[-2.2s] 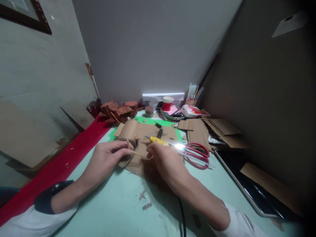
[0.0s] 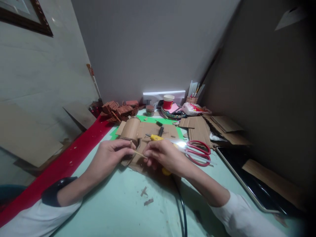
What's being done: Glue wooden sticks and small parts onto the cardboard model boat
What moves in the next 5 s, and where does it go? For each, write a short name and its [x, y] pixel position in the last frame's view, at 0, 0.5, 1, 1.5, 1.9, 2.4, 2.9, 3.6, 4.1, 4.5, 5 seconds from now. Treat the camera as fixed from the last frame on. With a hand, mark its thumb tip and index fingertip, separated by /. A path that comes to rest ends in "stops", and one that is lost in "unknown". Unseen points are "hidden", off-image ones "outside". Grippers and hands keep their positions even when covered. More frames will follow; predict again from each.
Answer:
right hand: [147, 154]/[146, 160] [147, 152]/[148, 160] [146, 152]/[142, 154] [147, 155]/[140, 155] [147, 154]/[143, 156] [147, 157]/[147, 159] [148, 155]/[147, 159] [148, 157]/[151, 165] [150, 157]/[150, 164] [154, 154]/[147, 158] [158, 157]/[151, 160]

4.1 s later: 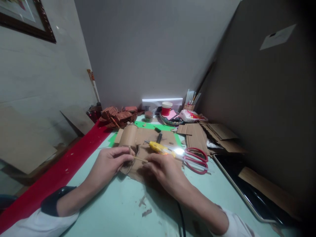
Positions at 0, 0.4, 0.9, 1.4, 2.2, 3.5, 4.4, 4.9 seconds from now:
thin wooden stick: [139, 159] [138, 158] [138, 159] [136, 158] [138, 159] [137, 166] [135, 162] [138, 160]
right hand: [149, 164]/[148, 172] [153, 161]/[145, 166] [157, 164]/[149, 168] [141, 157]/[144, 162] [147, 154]/[138, 159] [141, 166]/[145, 174] [141, 169]/[140, 173] [119, 221]/[119, 219]

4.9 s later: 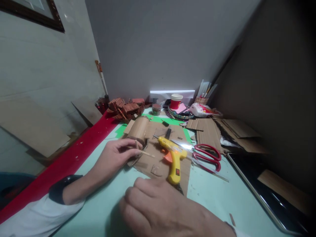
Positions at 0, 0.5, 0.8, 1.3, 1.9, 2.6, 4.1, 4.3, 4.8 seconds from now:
thin wooden stick: [145, 153] [144, 150] [144, 149] [142, 149] [141, 144] [141, 144] [139, 150] stops
small cardboard paddle piece: [157, 170] [157, 170] hidden hidden hidden hidden hidden [148, 175] [153, 171]
left hand: [141, 150]/[142, 150] [139, 146]/[141, 148] [141, 147]/[144, 149] [140, 147]/[146, 146] [132, 137]/[138, 138] [136, 143]/[132, 135] [132, 164]/[133, 164] [149, 174]/[151, 180] [153, 166]/[154, 180]
right hand: [125, 213]/[125, 210] [122, 226]/[133, 226] [150, 156]/[145, 154] [151, 148]/[150, 151] [154, 148]/[153, 151] [156, 149]/[152, 150] [155, 178]/[152, 180] [154, 181]/[152, 177] [159, 171]/[159, 176]

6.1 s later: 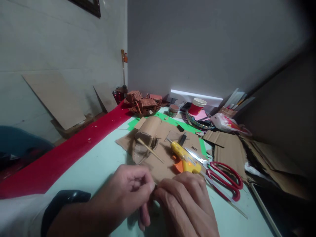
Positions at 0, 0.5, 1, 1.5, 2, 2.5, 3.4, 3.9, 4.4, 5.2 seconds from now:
small cardboard paddle piece: [155, 186] [153, 189] [152, 183] [151, 182] [152, 183] [156, 185] [157, 185] [142, 143] [145, 147] [147, 153]
left hand: [158, 187]/[151, 197] [158, 187]/[148, 197] [160, 182]/[145, 194] [153, 174]/[146, 189] [157, 182]/[148, 194] [161, 179]/[150, 196] [160, 186]/[167, 182] [144, 146]/[145, 137] [148, 152]/[148, 139] [148, 157]/[150, 144]
right hand: [141, 212]/[146, 187] [165, 200]/[151, 201] [165, 189]/[155, 203] [163, 193]/[160, 189] [160, 191]/[154, 204] [161, 208]/[153, 216] [202, 174]/[217, 184] outside outside/[106, 226] [183, 190]/[183, 190]

